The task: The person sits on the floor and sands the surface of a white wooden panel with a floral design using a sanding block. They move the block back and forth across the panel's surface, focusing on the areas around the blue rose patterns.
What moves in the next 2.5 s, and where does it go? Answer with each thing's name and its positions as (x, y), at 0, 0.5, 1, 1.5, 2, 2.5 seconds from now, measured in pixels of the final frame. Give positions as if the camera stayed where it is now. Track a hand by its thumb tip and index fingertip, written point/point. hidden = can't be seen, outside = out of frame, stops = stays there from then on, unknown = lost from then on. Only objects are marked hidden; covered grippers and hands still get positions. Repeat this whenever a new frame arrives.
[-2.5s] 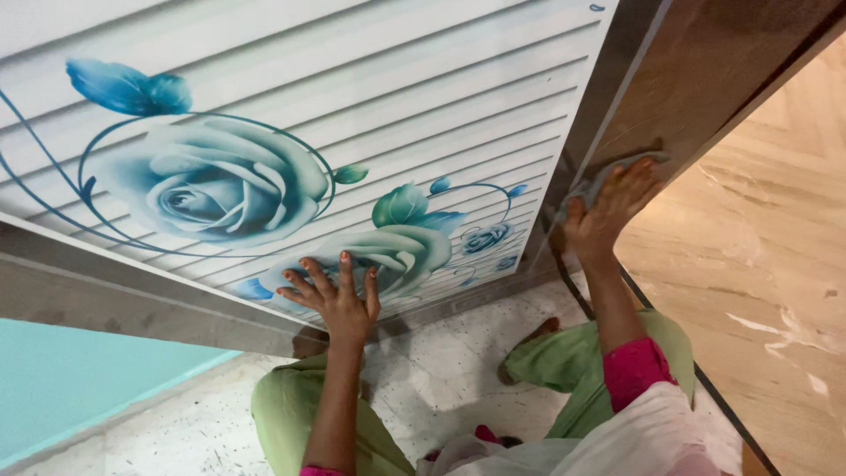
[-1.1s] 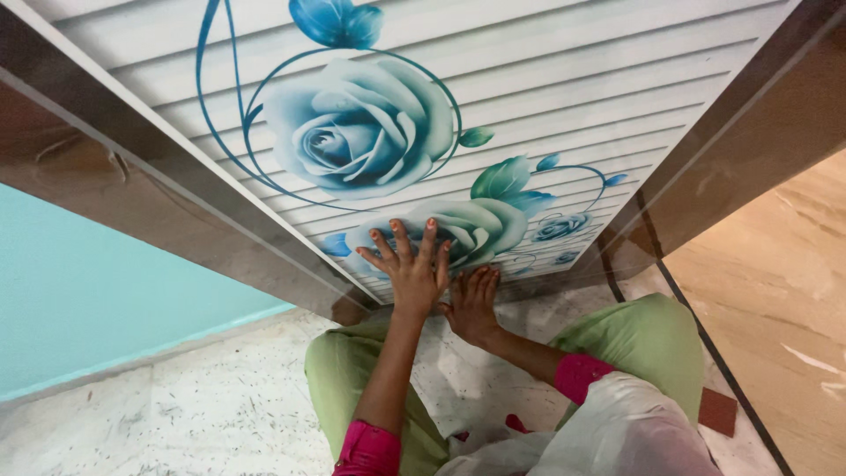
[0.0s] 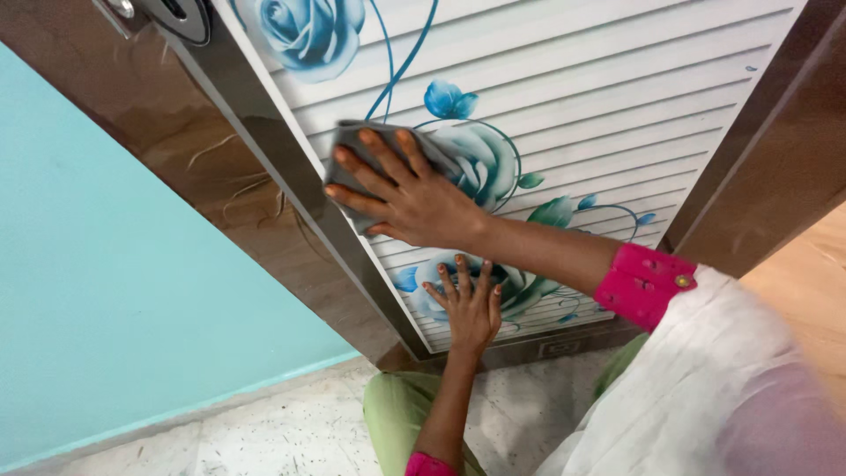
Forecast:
gray sandpaper sheet: (383, 172) (427, 158) (475, 143) (529, 127) (340, 261) (669, 170)
left hand: (494, 285)/(488, 260) (492, 288)/(487, 262) (475, 291)/(461, 267) (424, 286)/(363, 285) (443, 301)/(417, 287) (437, 295)/(361, 294)

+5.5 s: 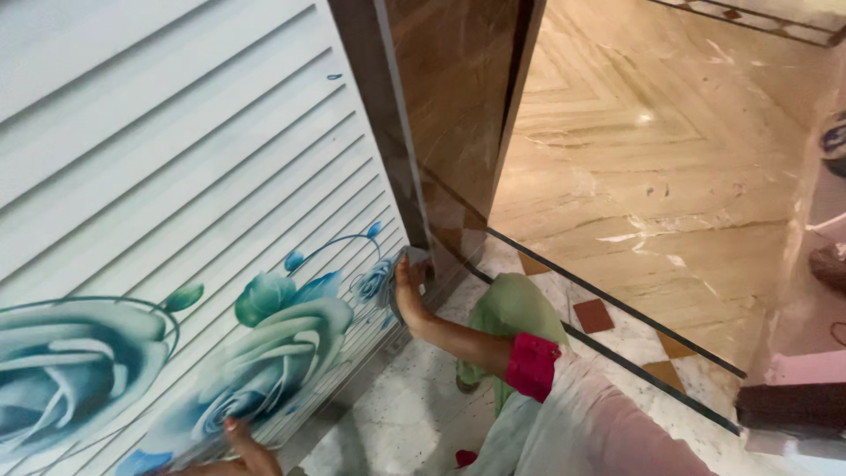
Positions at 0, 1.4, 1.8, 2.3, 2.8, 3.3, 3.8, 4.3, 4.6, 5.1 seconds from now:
gray sandpaper sheet: (410, 280) (329, 386) (294, 372) (244, 356) (289, 364) (313, 374) (220, 399) outside outside (264, 424)
left hand: (242, 420)/(152, 466) (282, 423)/(289, 407) (250, 418)/(245, 411) (255, 377)/(218, 376) (304, 372)/(281, 358) (331, 387)/(302, 371) (270, 372)/(183, 405) (172, 435)/outside (181, 470)/outside (288, 394)/(233, 455)
right hand: (402, 264)/(417, 264) (346, 333)/(354, 335) (337, 317)/(333, 311) (280, 348)/(251, 338) (313, 364)/(286, 352) (340, 383)/(311, 364) (280, 391)/(248, 384) (286, 385)/(258, 374) (308, 367)/(286, 356) (332, 389)/(307, 399)

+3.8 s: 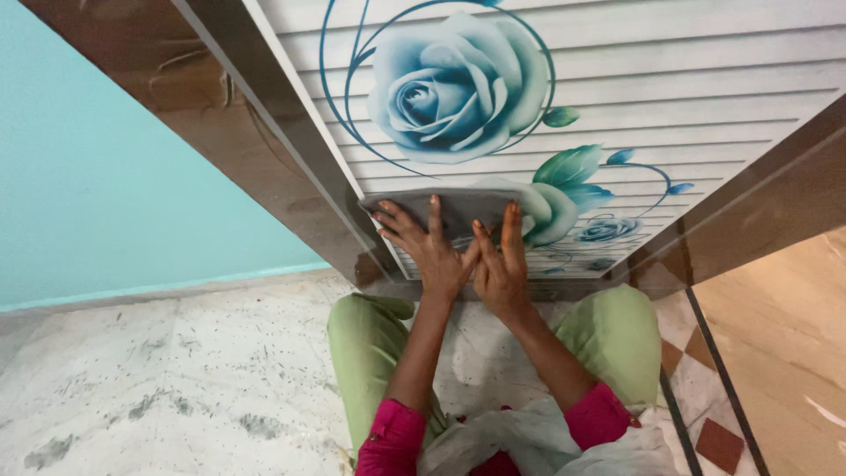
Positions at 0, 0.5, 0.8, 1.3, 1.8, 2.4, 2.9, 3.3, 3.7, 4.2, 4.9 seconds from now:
gray sandpaper sheet: (447, 214) (349, 211) (347, 238) (421, 257) (459, 214) (489, 213) (481, 218) (442, 216) (486, 213) (473, 266) (489, 234)
left hand: (481, 228)/(432, 196) (399, 208)/(311, 205) (370, 233)/(322, 245) (450, 254)/(391, 255) (487, 228)/(465, 202) (500, 224)/(484, 199) (465, 231)/(449, 207) (455, 237)/(439, 209) (487, 237)/(486, 207) (472, 285)/(470, 254) (485, 258)/(487, 228)
right hand: (479, 246)/(475, 222) (494, 247)/(491, 222) (515, 250)/(512, 229) (504, 281)/(485, 269) (467, 266)/(473, 233) (506, 235)/(528, 202) (494, 233)/(513, 200) (474, 241)/(481, 212) (496, 247)/(497, 215) (486, 290)/(483, 258) (488, 264)/(505, 229)

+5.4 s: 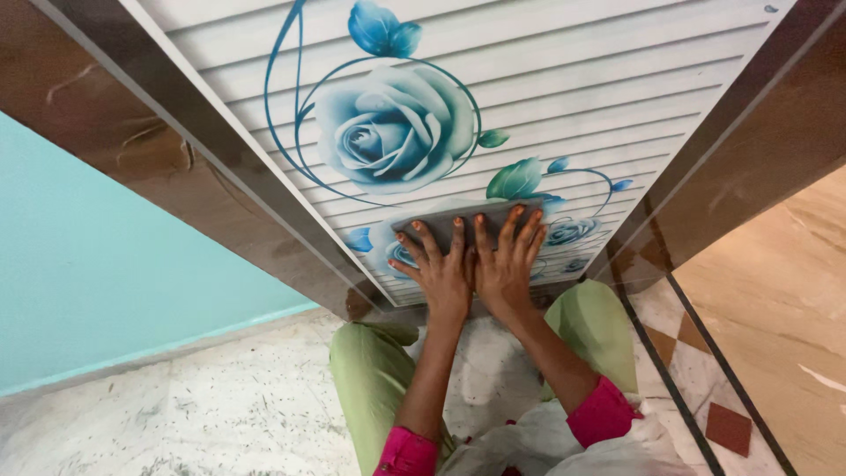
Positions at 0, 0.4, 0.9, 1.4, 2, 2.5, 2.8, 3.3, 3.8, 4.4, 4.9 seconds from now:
gray sandpaper sheet: (465, 227) (471, 266) (470, 266) (475, 230) (471, 262) (470, 272) (473, 255) (473, 231) (473, 262) (470, 282) (468, 238)
left hand: (470, 249)/(460, 222) (470, 285)/(466, 257) (467, 287)/(466, 259) (478, 251)/(467, 225) (472, 280)/(467, 252) (467, 294)/(467, 264) (470, 275)/(466, 247) (476, 253)/(465, 225) (469, 281)/(467, 251) (466, 307)/(466, 273) (471, 260)/(464, 230)
right hand: (475, 249)/(478, 216) (475, 285)/(477, 253) (475, 286)/(480, 255) (483, 253)/(487, 223) (477, 279)/(476, 250) (475, 294)/(479, 262) (478, 276)/(480, 244) (477, 253)/(484, 221) (475, 281)/(476, 249) (472, 309)/(479, 273) (475, 261)/(480, 228)

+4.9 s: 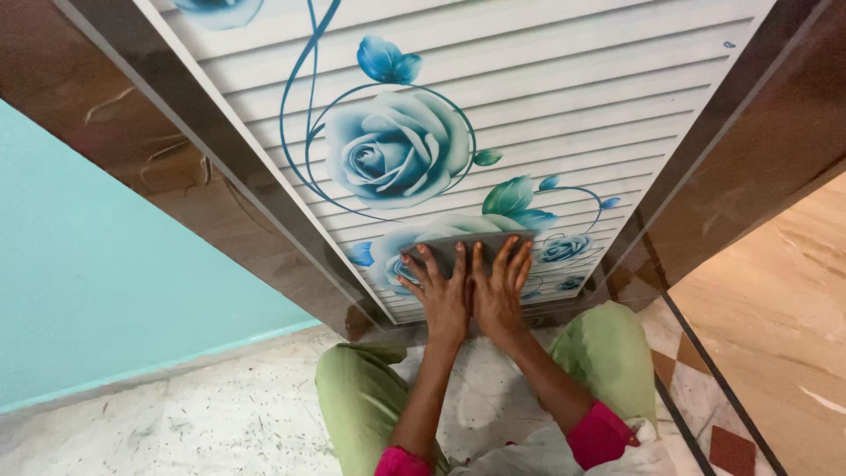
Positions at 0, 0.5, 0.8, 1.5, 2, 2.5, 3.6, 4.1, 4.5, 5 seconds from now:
gray sandpaper sheet: (465, 254) (470, 231) (469, 227) (468, 230) (466, 229) (467, 237) (469, 294) (467, 295) (467, 276) (468, 242)
left hand: (469, 275)/(461, 246) (474, 252)/(463, 226) (472, 250)/(460, 224) (473, 253)/(452, 226) (474, 249)/(451, 221) (476, 254)/(454, 229) (470, 313)/(462, 285) (467, 315)/(461, 287) (470, 294)/(457, 267) (477, 262)/(457, 234)
right hand: (473, 276)/(477, 243) (476, 253)/(483, 222) (477, 248)/(485, 218) (478, 247)/(504, 212) (477, 246)/(493, 212) (474, 253)/(476, 224) (472, 311)/(468, 282) (473, 313)/(471, 284) (474, 294)/(475, 263) (476, 260)/(479, 228)

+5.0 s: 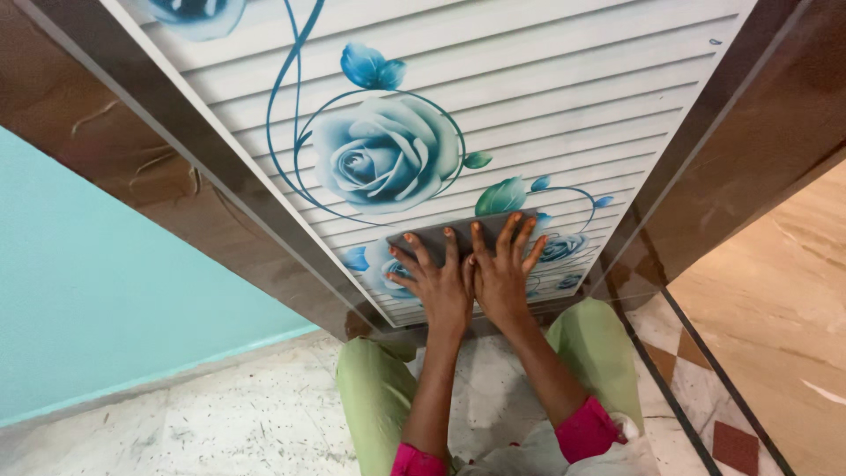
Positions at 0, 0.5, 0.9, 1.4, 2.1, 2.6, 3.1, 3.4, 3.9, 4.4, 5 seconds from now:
gray sandpaper sheet: (463, 238) (477, 228) (516, 232) (520, 256) (486, 259) (455, 243) (448, 257) (447, 280) (456, 296) (451, 275) (470, 236)
left hand: (472, 258)/(452, 230) (494, 246)/(466, 221) (524, 252)/(506, 226) (511, 274)/(520, 247) (470, 279)/(481, 253) (456, 260)/(442, 235) (450, 271)/(434, 248) (455, 290)/(435, 268) (454, 321)/(447, 288) (447, 295)/(439, 265) (462, 290)/(436, 248)
right hand: (471, 256)/(473, 224) (493, 242)/(491, 212) (524, 246)/(530, 217) (513, 267)/(542, 244) (485, 268)/(506, 246) (460, 258)/(466, 229) (457, 265)/(456, 243) (458, 289)/(454, 267) (464, 316)/(459, 286) (460, 294)/(459, 261) (445, 264)/(449, 228)

